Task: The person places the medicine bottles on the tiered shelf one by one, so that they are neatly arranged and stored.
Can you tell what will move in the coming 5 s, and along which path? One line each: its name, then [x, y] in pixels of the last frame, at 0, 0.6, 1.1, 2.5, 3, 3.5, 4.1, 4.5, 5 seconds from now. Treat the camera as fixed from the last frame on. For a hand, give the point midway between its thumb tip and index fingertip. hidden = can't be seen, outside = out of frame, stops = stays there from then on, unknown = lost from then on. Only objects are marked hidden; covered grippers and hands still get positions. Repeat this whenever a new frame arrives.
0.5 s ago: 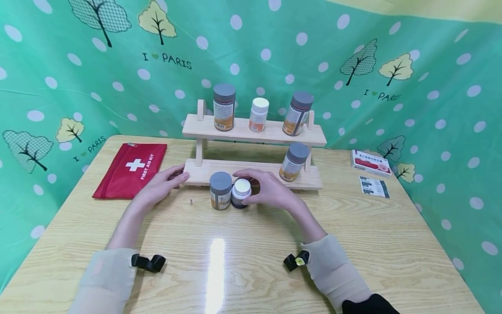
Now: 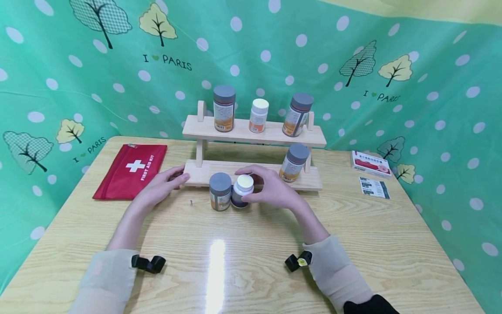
small dark medicine bottle with white cap: [242, 191] [250, 175] [255, 165] stops
right hand: [235, 186] [245, 167] [252, 158] [253, 159] [253, 154] [237, 144] [206, 175] [209, 183] [210, 184]

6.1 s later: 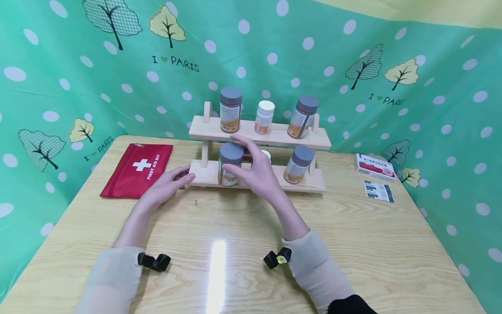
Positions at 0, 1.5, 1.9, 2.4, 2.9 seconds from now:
right hand: [223, 151] [219, 146] [219, 148] [229, 137] [242, 132]

